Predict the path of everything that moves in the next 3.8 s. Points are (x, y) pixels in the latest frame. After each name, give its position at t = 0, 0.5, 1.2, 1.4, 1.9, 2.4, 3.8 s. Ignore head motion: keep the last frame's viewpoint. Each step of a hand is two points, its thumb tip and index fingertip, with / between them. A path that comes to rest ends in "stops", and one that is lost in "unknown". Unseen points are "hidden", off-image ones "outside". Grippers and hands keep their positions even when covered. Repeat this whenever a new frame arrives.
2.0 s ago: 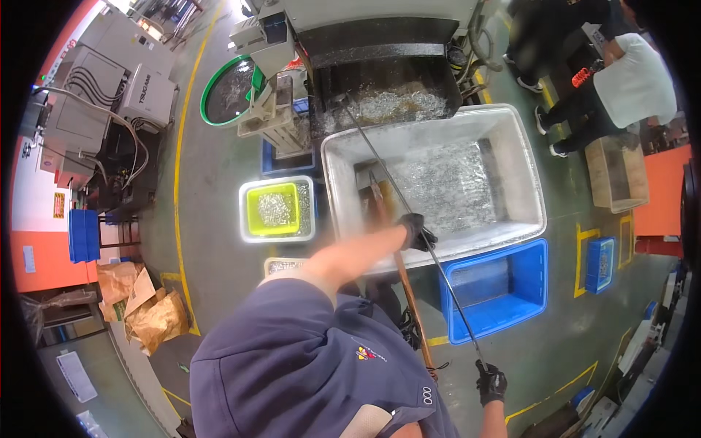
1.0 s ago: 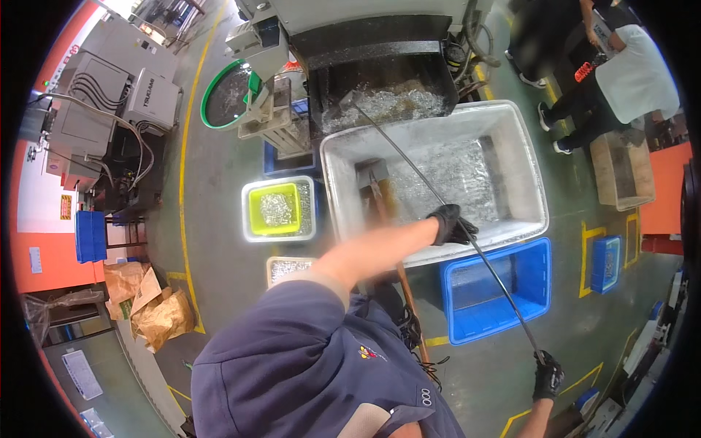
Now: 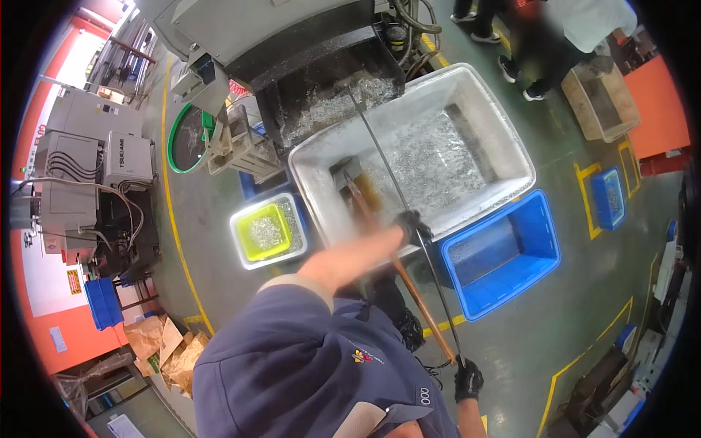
long metal chip rake: (410, 217) (416, 219) (405, 213) (382, 183) (396, 210) (358, 189) (273, 137)
left hand: (416, 209)/(427, 223) (433, 236)/(439, 253) (416, 218)/(427, 236) (400, 193)/(412, 210) (417, 241)/(424, 251) (373, 209)/(383, 217) (267, 114)/(265, 105)
right hand: (462, 359)/(459, 358) (449, 362)/(445, 360) (449, 340)/(448, 337) (426, 292)/(428, 292) (438, 347)/(437, 345) (409, 306)/(411, 297) (295, 195)/(295, 188)

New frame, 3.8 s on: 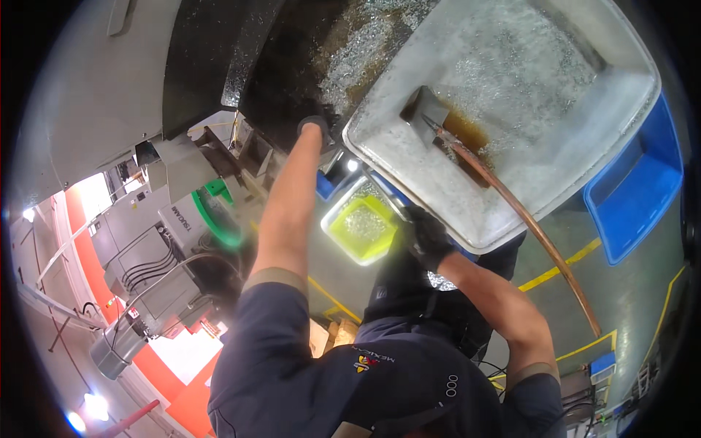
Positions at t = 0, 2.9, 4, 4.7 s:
long metal chip rake: (334, 138) (487, 122) (526, 177) (523, 187)
left hand: (313, 104)/(304, 95) (464, 70)/(472, 76) (524, 134)/(540, 156) (539, 170)/(551, 191)
right hand: (403, 223)/(399, 212) (541, 290)/(534, 286) (560, 376)/(553, 376) (556, 375)/(554, 373)

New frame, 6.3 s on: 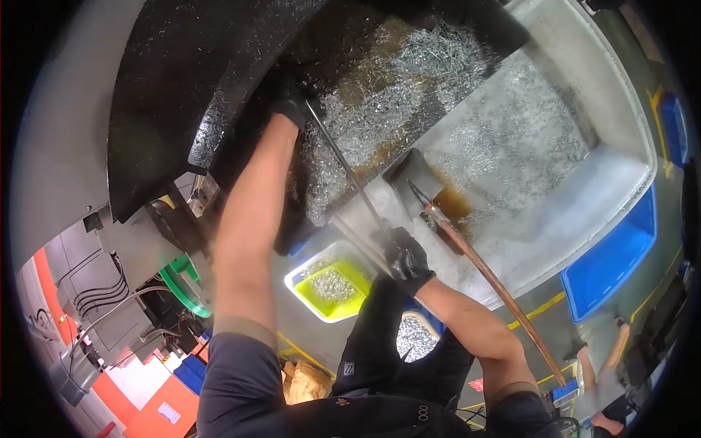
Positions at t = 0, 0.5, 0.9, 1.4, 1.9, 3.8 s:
long metal chip rake: (310, 109) (337, 161) (323, 104) (297, 128) (317, 149) (342, 139)
left hand: (297, 55)/(315, 58) (320, 116)/(346, 116) (297, 55)/(308, 52) (278, 88)/(289, 80) (300, 111)/(322, 108) (337, 95)/(322, 84)
right hand: (391, 246)/(384, 237) (468, 260)/(464, 252) (423, 170)/(415, 160) (346, 197)/(338, 203) (401, 218)/(398, 216) (407, 246)/(400, 242)

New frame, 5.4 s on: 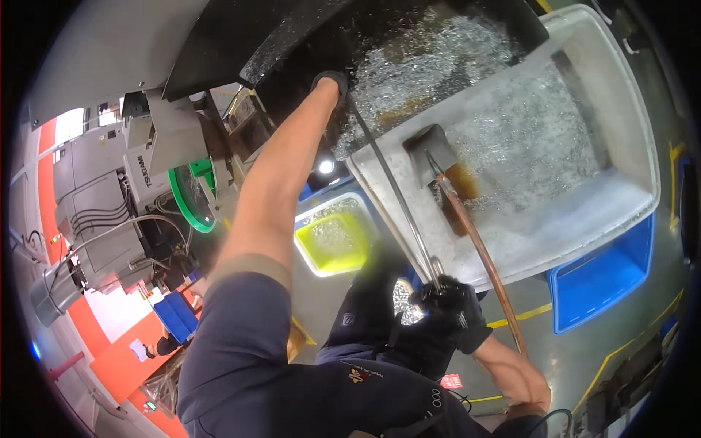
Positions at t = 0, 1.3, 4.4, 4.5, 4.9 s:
long metal chip rake: (359, 120) (388, 133) (423, 127) (416, 135) (429, 147)
left hand: (349, 51)/(342, 35) (380, 95)/(396, 104) (404, 35)/(396, 33) (401, 37)/(394, 37) (421, 57)/(435, 78)
right hand: (435, 293)/(430, 295) (473, 241)/(471, 237) (437, 319)/(431, 309) (436, 327)/(431, 315) (440, 328)/(437, 317)

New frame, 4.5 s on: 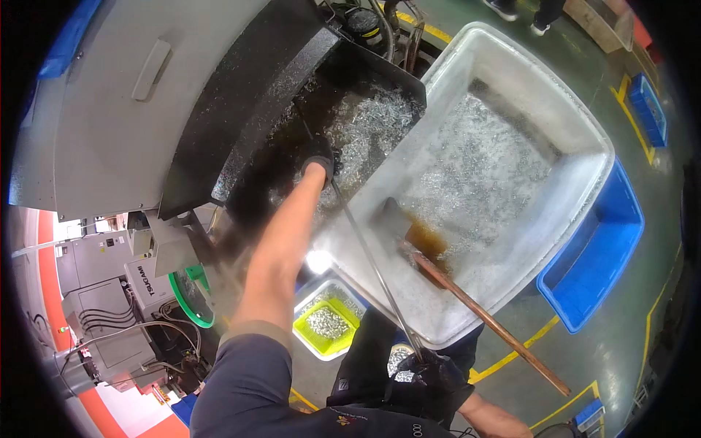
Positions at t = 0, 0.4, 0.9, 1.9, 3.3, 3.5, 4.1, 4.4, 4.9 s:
long metal chip rake: (349, 216) (368, 222) (349, 188) (384, 225) (425, 243) (430, 247) (425, 287) (403, 300) (372, 269)
left hand: (326, 137)/(324, 137) (342, 150)/(358, 163) (330, 135)/(333, 131) (348, 151)/(345, 154) (391, 165)/(405, 172) (406, 178)/(423, 193) (429, 281)/(447, 288) (387, 268)/(404, 276) (337, 218)/(363, 224)
right hand: (415, 368)/(408, 360) (434, 372)/(430, 364) (423, 289)/(413, 288) (476, 408)/(466, 401) (500, 385)/(497, 383) (500, 394)/(497, 392) (528, 419)/(525, 418) (520, 412)/(516, 410) (505, 391)/(502, 381)

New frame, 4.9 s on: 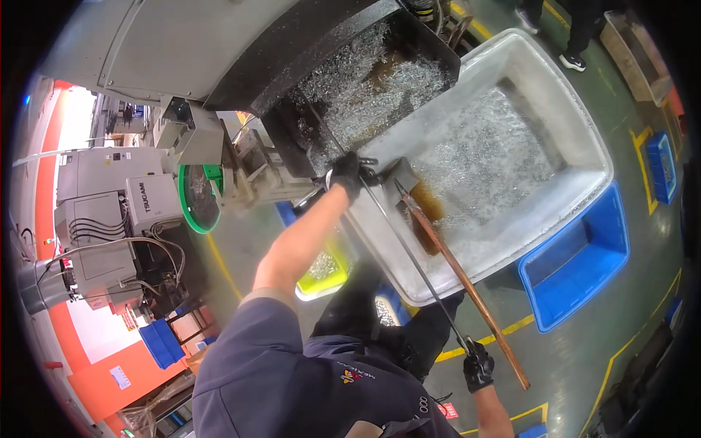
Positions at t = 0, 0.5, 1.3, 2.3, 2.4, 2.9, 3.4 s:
long metal chip rake: (372, 198) (348, 177) (351, 144) (362, 228) (402, 234) (385, 209) (356, 186)
left hand: (351, 149)/(372, 158) (321, 122)/(324, 123) (340, 117)/(337, 117) (374, 166)/(387, 172) (370, 169)/(387, 177) (354, 157)/(378, 166) (340, 146)/(355, 151)
right hand: (473, 353)/(471, 341) (442, 305)/(437, 296) (419, 272)/(415, 269) (489, 412)/(481, 411) (491, 417)/(484, 415) (502, 357)/(498, 350) (434, 310)/(435, 306)

